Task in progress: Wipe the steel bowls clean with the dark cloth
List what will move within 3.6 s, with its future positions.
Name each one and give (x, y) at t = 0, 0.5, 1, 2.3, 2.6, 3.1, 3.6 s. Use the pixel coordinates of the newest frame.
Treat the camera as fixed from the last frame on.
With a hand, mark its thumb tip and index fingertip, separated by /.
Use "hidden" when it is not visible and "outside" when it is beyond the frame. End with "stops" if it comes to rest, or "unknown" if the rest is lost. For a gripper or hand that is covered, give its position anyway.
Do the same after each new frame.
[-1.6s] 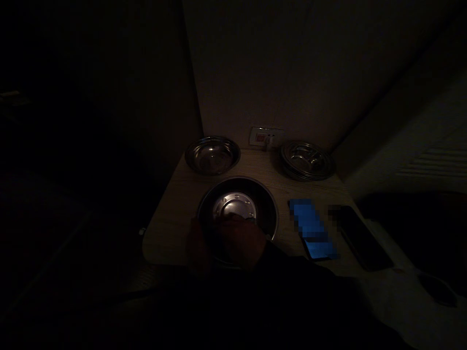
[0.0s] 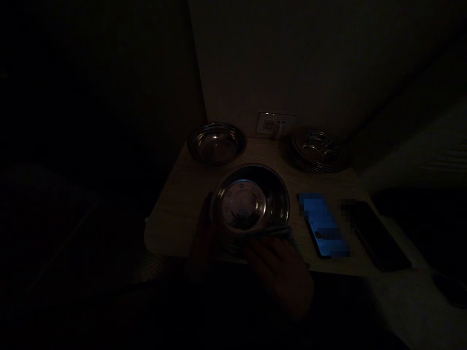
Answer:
dark cloth: (267, 238) (269, 234) (243, 233) (263, 223) (239, 212) (253, 201) (254, 201)
right hand: (254, 259)/(241, 247) (257, 255)/(248, 249) (235, 247)/(229, 247) (238, 247)/(230, 245) (223, 227)/(217, 224) (227, 219)/(219, 217) (230, 219)/(222, 216)

